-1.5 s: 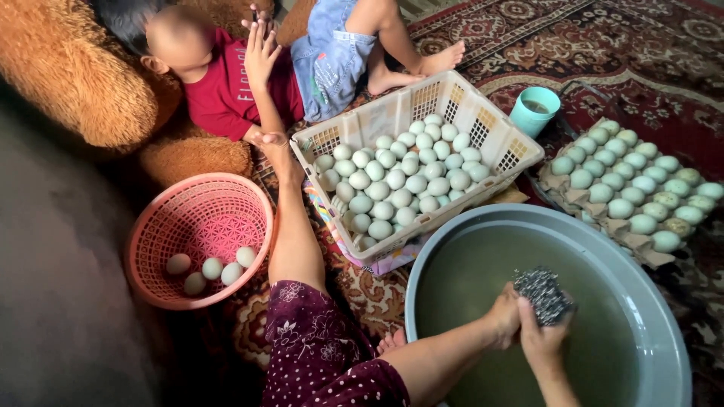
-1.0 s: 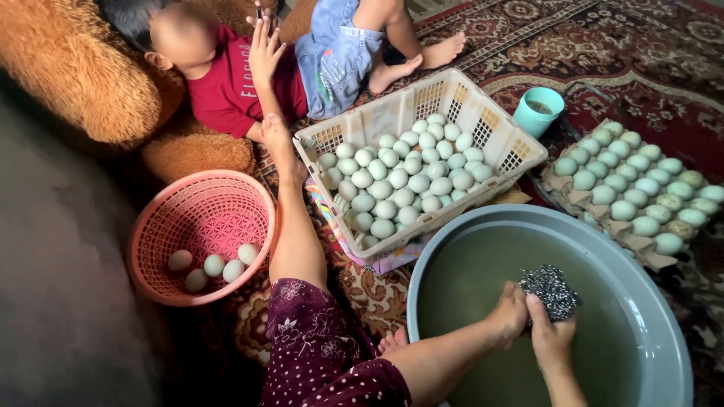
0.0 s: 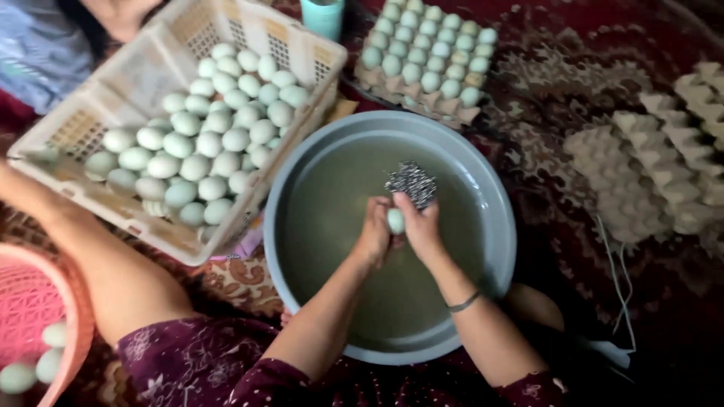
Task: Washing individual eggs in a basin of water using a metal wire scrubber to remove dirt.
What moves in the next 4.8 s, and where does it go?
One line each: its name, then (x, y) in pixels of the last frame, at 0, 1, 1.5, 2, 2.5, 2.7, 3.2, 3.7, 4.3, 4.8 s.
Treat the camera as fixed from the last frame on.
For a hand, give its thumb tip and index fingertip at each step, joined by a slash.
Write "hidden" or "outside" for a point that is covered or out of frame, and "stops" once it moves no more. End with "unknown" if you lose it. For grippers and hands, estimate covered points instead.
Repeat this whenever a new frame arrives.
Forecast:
metal wire scrubber: (413, 184) (414, 188) (415, 184) (408, 193) (422, 184) (419, 180) (415, 189) (414, 179) (416, 176) (398, 186)
pale blue-green egg: (396, 220) (390, 209) (400, 217) (403, 220) (405, 222) (404, 220) (386, 200) (397, 214) (395, 216) hidden
left hand: (382, 203)/(390, 203) (381, 183)/(392, 192) (386, 198)/(393, 208) (378, 196)/(384, 198) (400, 200)/(403, 203) (396, 194)/(403, 197) (380, 184)/(397, 197) (387, 194)/(402, 200) (390, 190)/(406, 199) (388, 199)/(401, 197)
right hand: (396, 191)/(403, 187) (396, 196)/(419, 191) (404, 191)/(412, 182) (397, 202)/(400, 190) (409, 195)/(417, 183) (406, 192)/(411, 185) (403, 195)/(418, 179) (396, 180)/(421, 176) (404, 188)/(422, 174) (385, 199)/(408, 183)

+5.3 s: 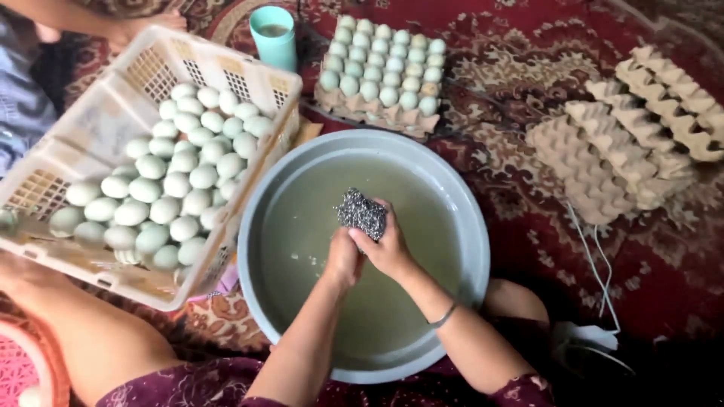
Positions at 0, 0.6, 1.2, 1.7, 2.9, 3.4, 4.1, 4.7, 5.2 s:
metal wire scrubber: (362, 214) (385, 207) (360, 219) (373, 207) (359, 216) (385, 206) (382, 199) stops
pale blue-green egg: hidden (351, 230) (357, 231) (363, 233) hidden (365, 225) (370, 232) (366, 234) (345, 225)
left hand: (357, 218)/(368, 228) (343, 209)/(355, 222) (351, 225)/(366, 228) (354, 215)/(363, 225) (351, 217)/(372, 220) (353, 208)/(362, 214) (359, 214)/(371, 227) (350, 215)/(362, 223) (330, 209)/(356, 221)
right hand: (352, 231)/(374, 200) (374, 215)/(390, 206) (347, 232)/(371, 202) (360, 224)/(381, 206) (345, 231)/(371, 199) (379, 222)/(393, 199) (373, 203)/(388, 204) (368, 203)/(386, 193) (377, 204)/(410, 194)

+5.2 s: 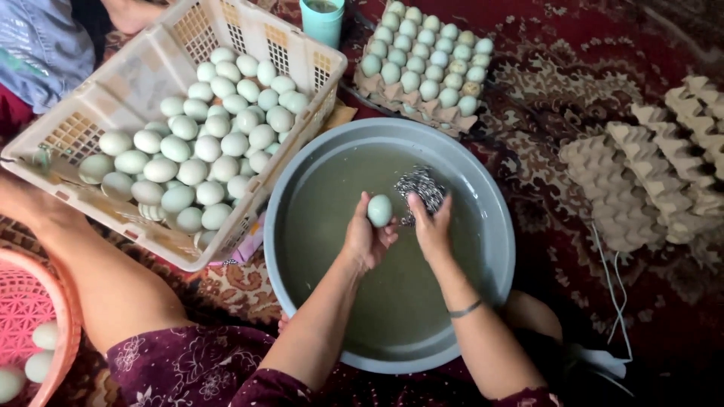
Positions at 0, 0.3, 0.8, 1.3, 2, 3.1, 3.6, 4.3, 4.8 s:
metal wire scrubber: (421, 190) (418, 188) (405, 200) (420, 206) (410, 199) (407, 211) (406, 215) (403, 220) (397, 199)
pale blue-green egg: (379, 210) (398, 224) (389, 228) (384, 220) (396, 223) (374, 213) (377, 217) (374, 215) (382, 220)
left hand: (366, 193)/(391, 209) (391, 198)/(408, 217) (387, 208)/(398, 218) (402, 228)/(386, 213) (401, 232)/(398, 211) (383, 224)/(368, 202) (385, 228)/(370, 206) (379, 213)/(370, 206) (376, 200)/(393, 206)
right hand: (413, 194)/(445, 190) (409, 200)/(428, 193) (388, 210)/(409, 197) (410, 216)/(427, 197) (392, 197)/(425, 201) (402, 221)/(414, 197) (402, 226)/(412, 201) (405, 240)/(413, 210) (381, 209)/(404, 192)

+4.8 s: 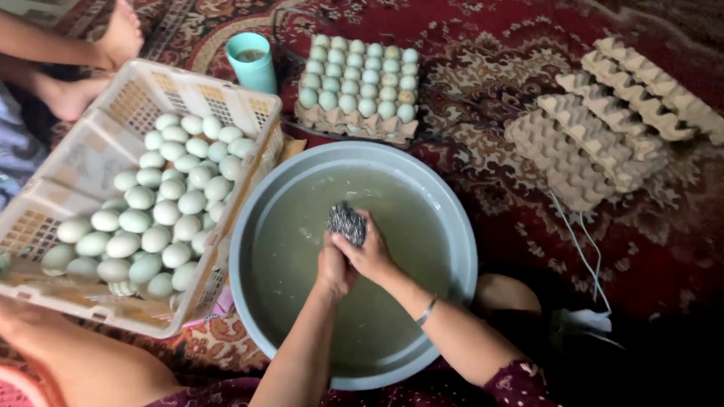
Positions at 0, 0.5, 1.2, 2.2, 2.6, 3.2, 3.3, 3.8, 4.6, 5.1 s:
metal wire scrubber: (347, 223) (360, 211) (345, 226) (372, 209) (373, 210) (372, 208) (369, 213) (363, 214) (378, 213) (373, 214)
pale blue-green egg: (344, 244) (353, 247) hidden (352, 243) (346, 237) (365, 244) (363, 242) (364, 240) (358, 235) (364, 245)
left hand: (332, 227)/(351, 229) (341, 230)/(349, 235) (344, 234)/(351, 241) (347, 226)/(359, 237) (329, 222)/(354, 232) (356, 221)/(366, 227) (353, 220)/(364, 230) (350, 221)/(363, 229) (346, 217)/(362, 225) (352, 227)/(362, 230)
right hand: (333, 237)/(353, 214) (349, 217)/(366, 208) (335, 244)/(355, 210) (363, 233)/(378, 198) (363, 213)/(394, 201) (362, 215)/(365, 220) (359, 227)/(366, 211) (355, 226)/(356, 216) (375, 225)/(383, 204) (364, 220)/(383, 211)

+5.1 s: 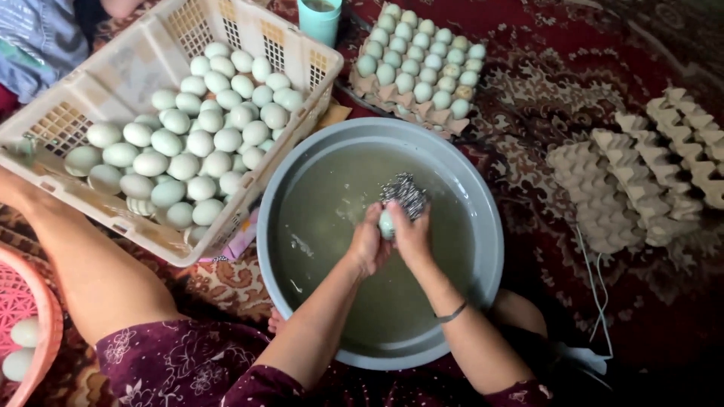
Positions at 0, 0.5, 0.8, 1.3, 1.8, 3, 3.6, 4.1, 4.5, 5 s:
metal wire scrubber: (404, 196) (402, 189) (404, 189) (393, 196) (389, 199) (399, 192) (406, 191) (405, 197) (413, 201) (408, 198)
pale blue-green egg: (387, 224) (385, 226) (386, 228) (385, 235) (382, 238) (383, 219) (384, 217) (391, 215) (353, 160) (301, 87)
left hand: (379, 203)/(388, 209) (368, 199)/(389, 210) (365, 198)/(391, 212) (369, 193)/(393, 213) (368, 189)/(393, 207) (374, 204)/(391, 211) (374, 201)/(391, 206) (393, 210)/(388, 204) (402, 224)/(395, 212) (311, 94)/(298, 77)
right hand: (394, 200)/(413, 195) (389, 198)/(423, 198) (393, 204)/(413, 195) (379, 207)/(400, 195) (374, 214)/(398, 193) (388, 202)/(411, 196) (394, 199)/(416, 192) (399, 210)/(417, 185) (405, 217)/(420, 189) (400, 211)/(419, 188)

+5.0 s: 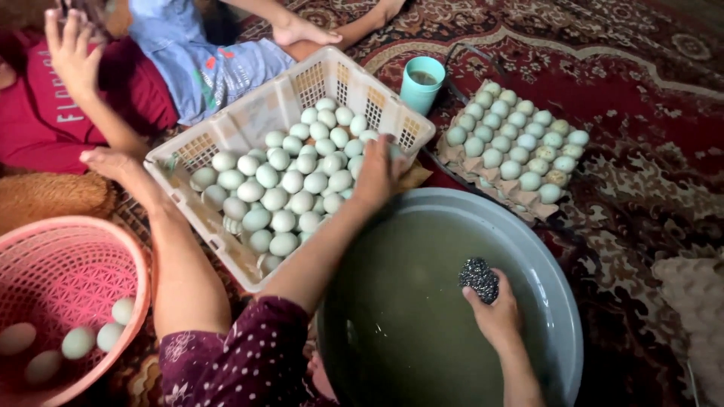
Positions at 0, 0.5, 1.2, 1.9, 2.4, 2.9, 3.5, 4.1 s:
pale blue-green egg: (395, 151) (348, 132) (355, 133) (354, 140) stops
left hand: (403, 160)/(394, 144) (363, 145)/(348, 138) (360, 134)/(360, 130) unknown

